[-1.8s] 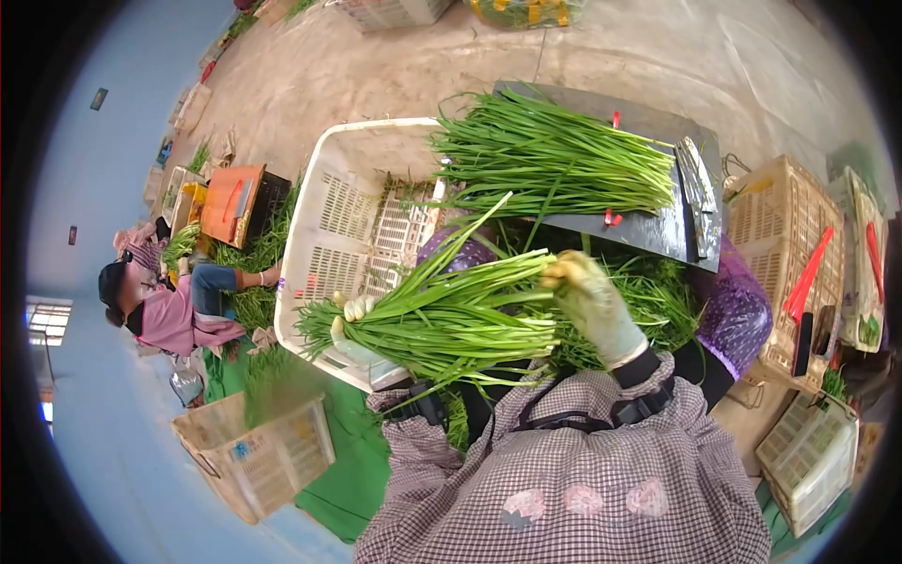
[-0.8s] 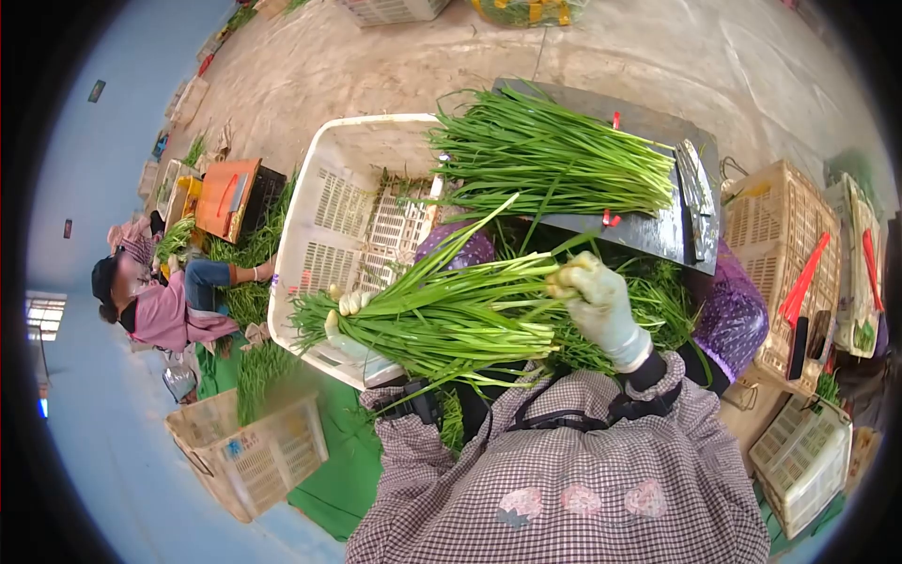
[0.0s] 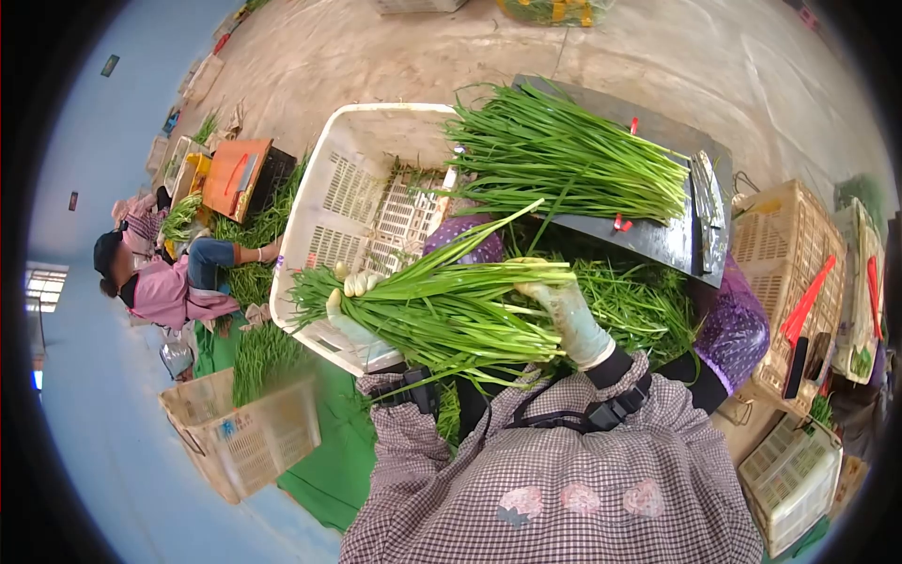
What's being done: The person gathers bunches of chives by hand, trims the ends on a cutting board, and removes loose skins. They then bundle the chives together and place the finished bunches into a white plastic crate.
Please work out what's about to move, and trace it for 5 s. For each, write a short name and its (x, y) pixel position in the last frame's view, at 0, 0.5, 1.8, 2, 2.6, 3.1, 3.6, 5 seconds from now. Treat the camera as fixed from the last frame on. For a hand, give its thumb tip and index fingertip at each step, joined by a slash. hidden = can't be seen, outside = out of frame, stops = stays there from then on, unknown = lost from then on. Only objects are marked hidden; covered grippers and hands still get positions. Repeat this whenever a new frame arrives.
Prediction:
left hand: (338, 290)/(342, 265) (339, 293)/(342, 267) (343, 293)/(350, 280) (343, 294)/(349, 279) (338, 292)/(344, 278) (337, 291)/(340, 268) (333, 295)/(342, 297) (336, 299)/(339, 272)
right hand: (522, 294)/(509, 280) (522, 281)/(515, 278) (540, 285)/(523, 273) (555, 274)/(540, 268) (542, 275)/(547, 265) (540, 278)/(549, 269) (622, 315)/(628, 312) (582, 330)/(579, 317)

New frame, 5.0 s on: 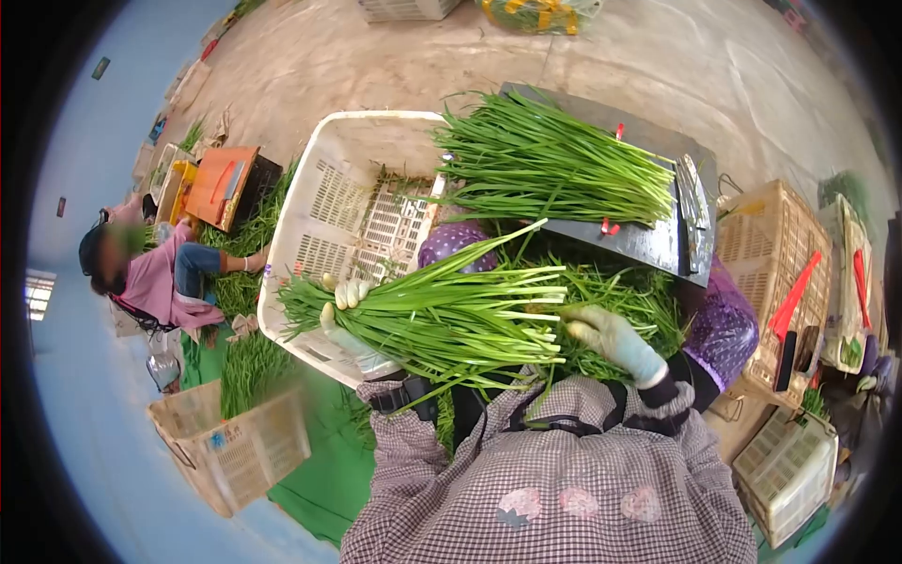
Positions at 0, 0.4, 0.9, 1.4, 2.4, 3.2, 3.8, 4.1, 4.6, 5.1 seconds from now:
bunch of green chives: (431, 316) (428, 316) (427, 316) (430, 311) (431, 307) (430, 310) (442, 306) (448, 303) (448, 301) (442, 294)
left hand: (328, 305)/(331, 278) (323, 313)/(322, 290) (316, 313)/(315, 288) (322, 305)/(316, 279) (326, 307)/(334, 312) (320, 309)/(315, 279) (338, 305)/(339, 289) (343, 301)/(345, 292) (340, 302)/(349, 305) (328, 293)/(332, 293)
right hand: (575, 332)/(571, 319) (594, 292)/(582, 299) (555, 305)/(537, 294) (546, 349)/(536, 335) (558, 302)/(570, 299) (525, 324)/(532, 317) (573, 319)/(570, 311) (548, 300)/(534, 310) (632, 316)/(634, 326) (623, 271)/(613, 282)

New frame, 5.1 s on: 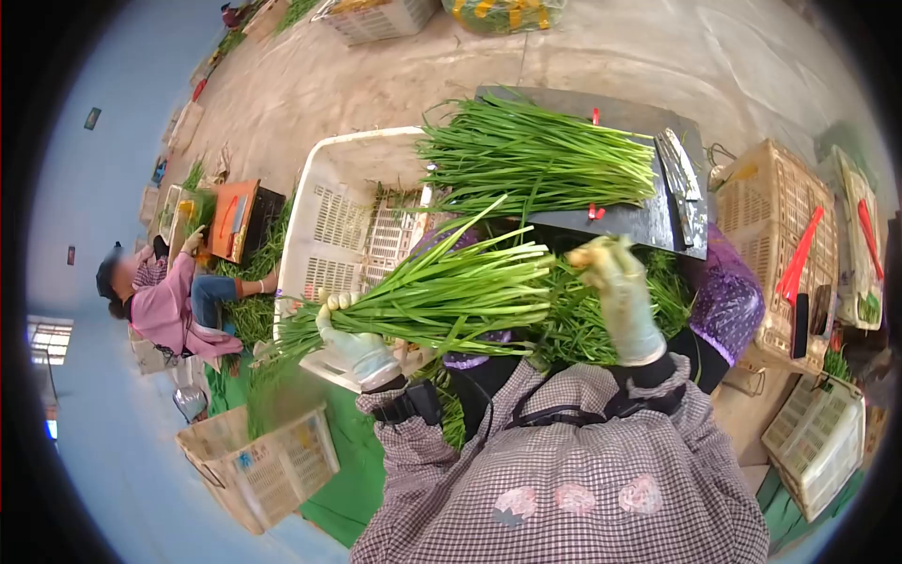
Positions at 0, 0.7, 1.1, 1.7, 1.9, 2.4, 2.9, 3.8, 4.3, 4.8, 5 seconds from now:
bunch of green chives: (431, 296) (433, 290) (421, 283) (433, 277) (434, 275) (431, 272) (432, 271) (421, 267) (426, 272) (413, 277) (416, 278)
left hand: (326, 305)/(330, 306) (356, 301)/(346, 298) (372, 302)/(332, 298) (370, 304)/(346, 296) (378, 299)/(349, 299) (371, 293)/(344, 292) (374, 299)/(345, 292) (367, 303)/(342, 294) (370, 304)/(340, 299) (368, 295)/(333, 292) (365, 293)/(332, 291)
right hand: (595, 251)/(587, 263) (573, 289)/(573, 290) (499, 289)/(507, 276) (661, 297)/(648, 297) (580, 322)/(585, 277) (542, 304)/(520, 296) (590, 300)/(588, 273) (499, 284)/(497, 267) (613, 304)/(609, 295) (489, 253)/(489, 241) (510, 241)/(517, 237)

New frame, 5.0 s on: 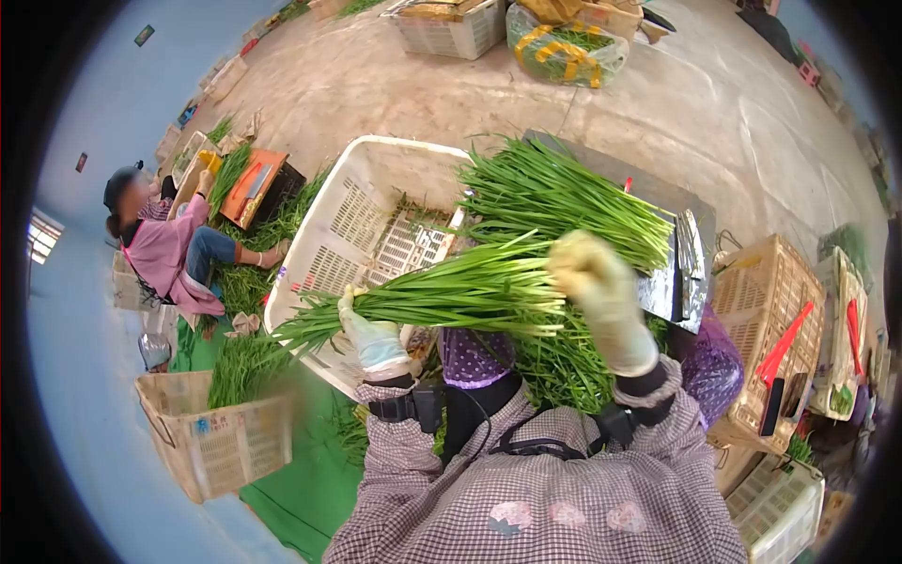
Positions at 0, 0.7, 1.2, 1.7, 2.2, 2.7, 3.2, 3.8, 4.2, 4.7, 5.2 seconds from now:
bunch of green chives: (440, 293) (450, 289) (458, 283) (454, 279) (454, 287) (453, 288) (458, 290) (455, 291) (460, 287) (440, 287) (453, 288)
left hand: (387, 295)/(354, 283) (390, 305)/(363, 291) (399, 306)/(373, 294) (399, 302)/(371, 288) (399, 302)/(370, 290) (396, 305)/(371, 288) (403, 311)/(371, 289) (401, 316)/(374, 292) (412, 314)/(378, 290) (393, 297)/(360, 282) (402, 305)/(373, 286)
right hand: (562, 279)/(569, 277) (563, 312)/(572, 303) (613, 297)/(600, 304) (546, 290)/(535, 281) (539, 296)/(531, 296) (535, 326)/(536, 328) (577, 303)/(573, 285) (575, 305)/(567, 300) (612, 365)/(613, 352) (511, 295)/(516, 299) (587, 350)/(582, 341)

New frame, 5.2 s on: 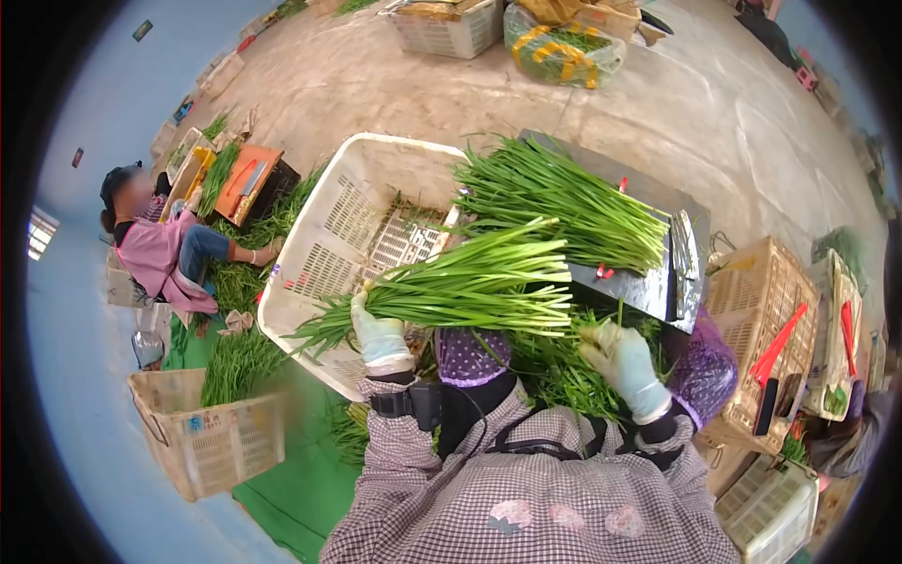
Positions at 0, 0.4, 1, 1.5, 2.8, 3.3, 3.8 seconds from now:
bunch of green chives: (448, 286) (431, 291) (430, 287) (445, 283) (445, 270) stops
left hand: (397, 303)/(368, 283) (361, 287)/(353, 268) (393, 284)/(360, 271) (391, 299)/(360, 281) (401, 304)/(381, 291) (404, 296)/(390, 288) (399, 287)/(390, 282)
right hand: (583, 348)/(578, 338) (524, 299)/(526, 293) (528, 310)/(511, 301) (643, 279)/(641, 275) (548, 312)/(538, 293) (592, 336)/(597, 325) (546, 298)/(534, 291)

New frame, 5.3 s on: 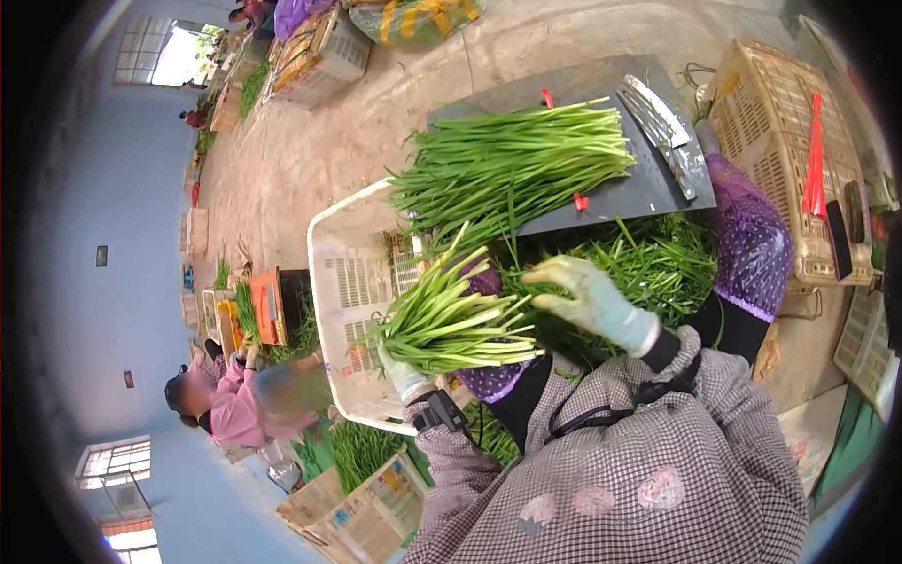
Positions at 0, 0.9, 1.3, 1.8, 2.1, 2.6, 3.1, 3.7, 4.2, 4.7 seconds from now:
bunch of green chives: (437, 321) (440, 329) (434, 343) (420, 348) (425, 346) (439, 327) (423, 335) (398, 352) (450, 284) (463, 286)
left hand: (384, 340)/(390, 325) (365, 347)/(378, 334) (345, 363)/(351, 359) (329, 374)/(325, 353) (345, 368)/(352, 367) (360, 358)/(367, 358) (364, 361)/(359, 352) (320, 340)/(323, 319) (394, 247)/(398, 246) (423, 256)/(399, 232)
right hand: (537, 303)/(533, 280) (535, 359)/(533, 349) (523, 358)/(524, 356) (478, 350)/(479, 346) (513, 367)/(515, 370) (577, 321)/(568, 292) (587, 366)/(579, 352) (466, 317)/(450, 302) (559, 358)/(538, 336) (585, 339)/(558, 337)

